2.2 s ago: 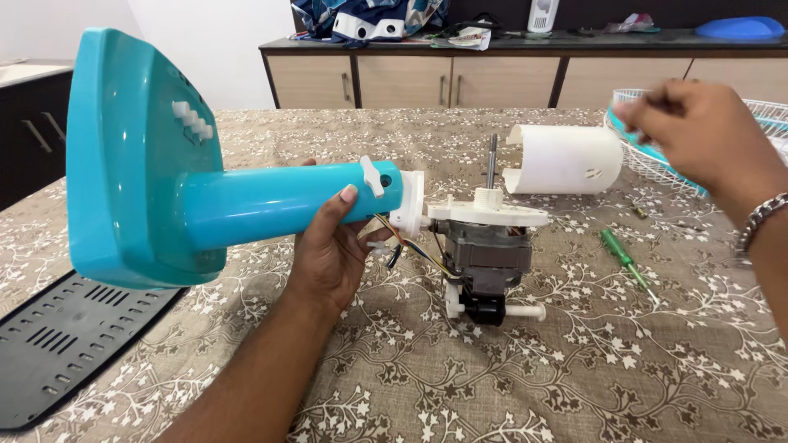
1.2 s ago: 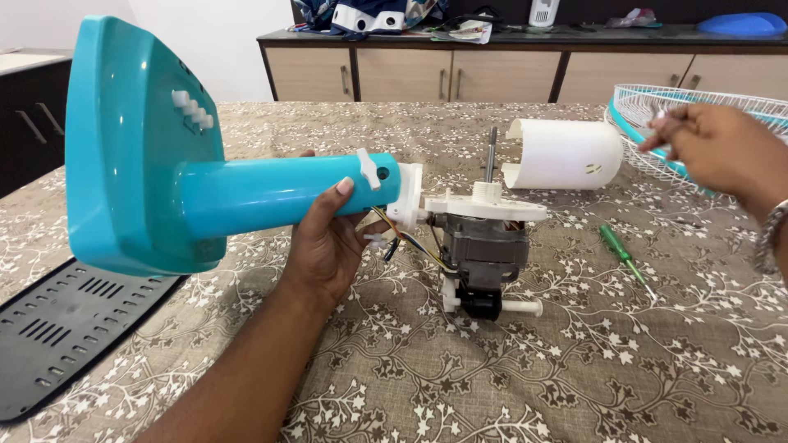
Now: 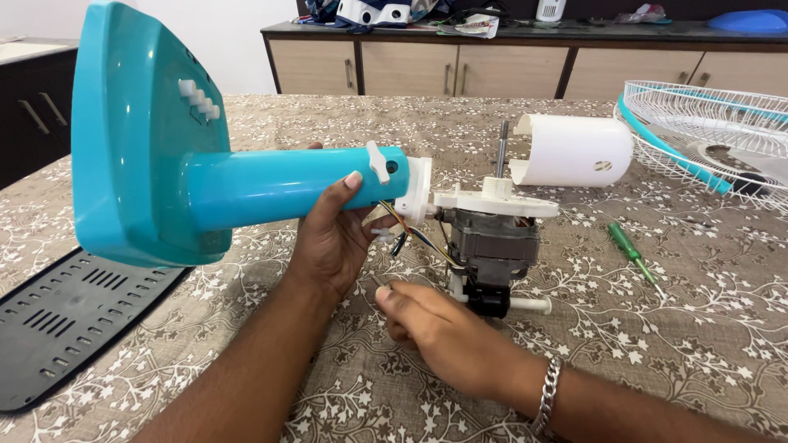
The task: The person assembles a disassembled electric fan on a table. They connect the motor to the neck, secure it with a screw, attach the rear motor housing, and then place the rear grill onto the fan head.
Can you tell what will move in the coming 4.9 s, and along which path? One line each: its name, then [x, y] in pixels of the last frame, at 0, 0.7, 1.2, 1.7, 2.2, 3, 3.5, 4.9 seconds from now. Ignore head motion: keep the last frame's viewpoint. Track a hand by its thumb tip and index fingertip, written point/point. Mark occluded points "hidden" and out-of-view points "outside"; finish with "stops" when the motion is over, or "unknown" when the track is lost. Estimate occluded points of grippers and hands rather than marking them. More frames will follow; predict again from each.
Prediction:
small metal bolt: [377, 282] [365, 296] [370, 308] hidden hidden hidden hidden [548, 224]
right hand: [385, 290]/[384, 323] [376, 311]/[378, 319] [372, 323]/[405, 333] [375, 326]/[404, 330] [374, 317]/[405, 323] [435, 246]/[465, 268] [566, 189]/[571, 208] [553, 230]/[566, 244]

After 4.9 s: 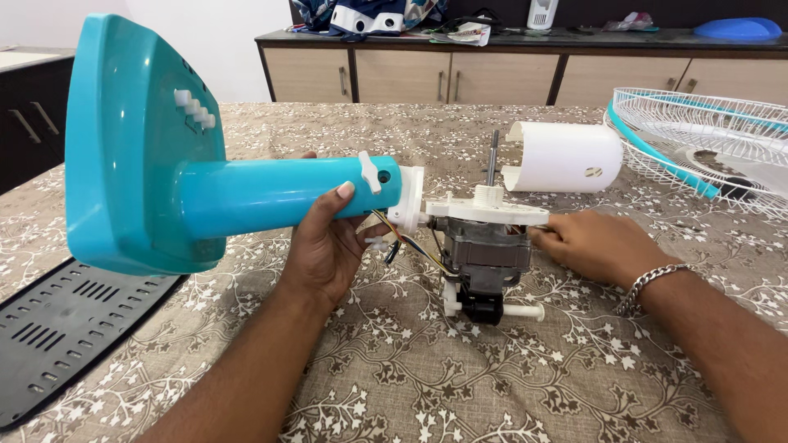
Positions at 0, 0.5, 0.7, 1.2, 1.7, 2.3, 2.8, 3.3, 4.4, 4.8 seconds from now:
small metal bolt: [539, 228] hidden hidden hidden [540, 228] [475, 203] [389, 170] hidden [379, 179] [380, 180]
right hand: [544, 234]/[558, 247] [547, 231]/[557, 248] [545, 231]/[554, 244] [536, 232]/[552, 242] [541, 232]/[557, 249] [548, 106]/[548, 103] [399, 153]/[392, 159] [384, 178]/[394, 165] [528, 71]/[535, 82] [529, 247]/[540, 242]

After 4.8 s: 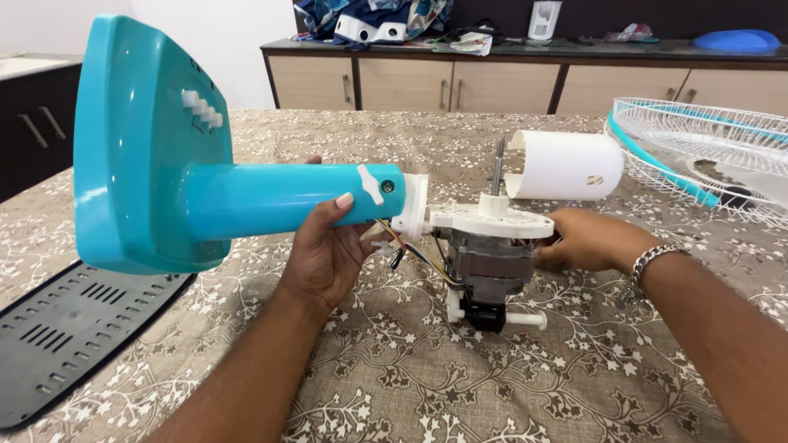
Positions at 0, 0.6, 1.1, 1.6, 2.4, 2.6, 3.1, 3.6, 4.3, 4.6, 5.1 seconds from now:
teal fan stand with motor: [235, 199] [235, 200] [232, 196] [229, 180] stops
white wing knob screw: [371, 185] [371, 185] [370, 188] [367, 179] [365, 191] [361, 196] [369, 161] [369, 173] [376, 188] [372, 177] [373, 186]
left hand: [345, 199]/[321, 153] [345, 202]/[322, 157] [343, 198]/[334, 162] [340, 191]/[362, 182] [340, 192]/[365, 184] [340, 195]/[362, 182] [340, 195]/[337, 161] [338, 196]/[365, 181] [342, 197]/[365, 182] [339, 196]/[363, 186] [338, 194]/[371, 190]
right hand: [533, 255]/[543, 250] [531, 169]/[528, 154] [379, 215]/[349, 171] [369, 206]/[361, 163] [370, 202]/[361, 174] [367, 190]/[363, 183] [382, 171]/[386, 159] [378, 187]/[387, 175] [363, 244]/[352, 172] [379, 208]/[433, 186] [357, 227]/[385, 151]

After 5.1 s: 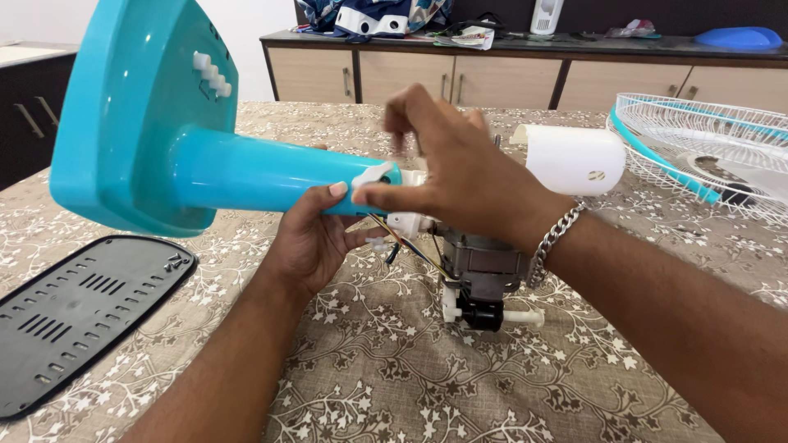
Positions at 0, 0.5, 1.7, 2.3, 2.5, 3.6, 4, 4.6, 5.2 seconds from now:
teal fan stand with motor: [227, 171] [227, 170] [222, 163] [222, 165] [227, 168] [225, 168] [229, 175] [245, 164] [242, 170]
white wing knob screw: [373, 174] [371, 178] [366, 163] [365, 162] [364, 167] [370, 163] [370, 152] [365, 155] [369, 178]
left hand: [338, 183]/[371, 179] [340, 185]/[368, 174] [340, 183]/[366, 177] [339, 187]/[363, 170] [339, 183]/[368, 178] [339, 180]/[359, 187] [346, 179]/[369, 164] [347, 177]/[372, 170] [340, 181]/[362, 165]
right hand: [357, 214]/[385, 138] [358, 211]/[376, 144] [359, 191]/[412, 187] [360, 184]/[364, 157] [349, 195]/[373, 161] [357, 204]/[374, 165] [359, 166]/[390, 154] [358, 164]/[398, 166] [374, 186]/[358, 173]

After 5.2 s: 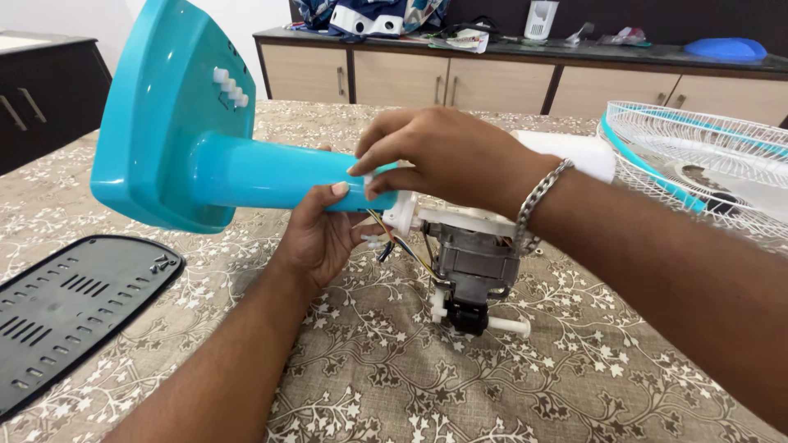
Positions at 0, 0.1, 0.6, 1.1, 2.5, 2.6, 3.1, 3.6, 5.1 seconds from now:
teal fan stand with motor: [241, 171] [242, 172] [240, 173] [239, 159] [233, 153] stops
white wing knob screw: [369, 183] [358, 182] [360, 163] [376, 167] [378, 170] [378, 169] [368, 158] [381, 173] hidden
left hand: [339, 185]/[362, 170] [341, 184]/[361, 171] [342, 186]/[360, 170] [340, 187]/[342, 153] [343, 185]/[367, 168] stops
right hand: [374, 191]/[359, 178] [361, 188]/[361, 175] [354, 183]/[355, 162] [378, 201]/[379, 159] [393, 204]/[356, 161] [394, 207]/[363, 161] [356, 178]/[412, 170] [392, 194]/[362, 182] [358, 170]/[405, 167]

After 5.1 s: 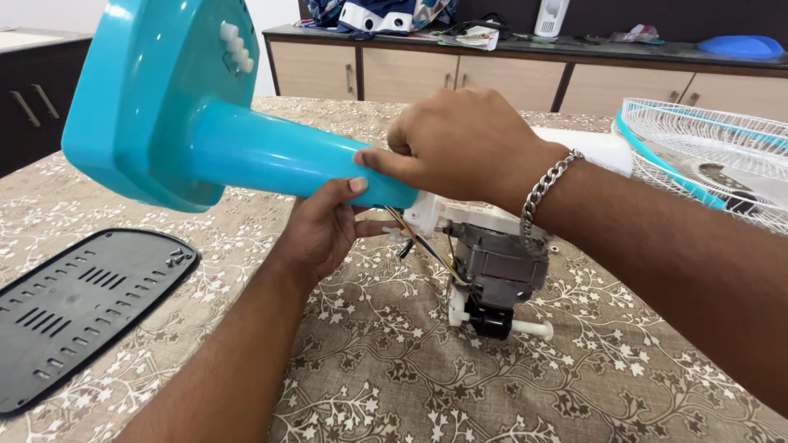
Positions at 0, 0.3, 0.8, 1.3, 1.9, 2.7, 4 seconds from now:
teal fan stand with motor: [241, 146] [239, 150] [243, 150] [244, 155] [242, 155] [242, 154] [241, 163]
white wing knob screw: hidden [394, 168] [387, 163] [388, 157] [378, 158] [385, 160] [378, 167]
right hand: [369, 165]/[417, 162] [408, 194]/[375, 167] [385, 186]/[382, 149] [371, 179]/[373, 159] [369, 168]/[383, 137] [371, 188]/[412, 146] [384, 123]/[402, 167]

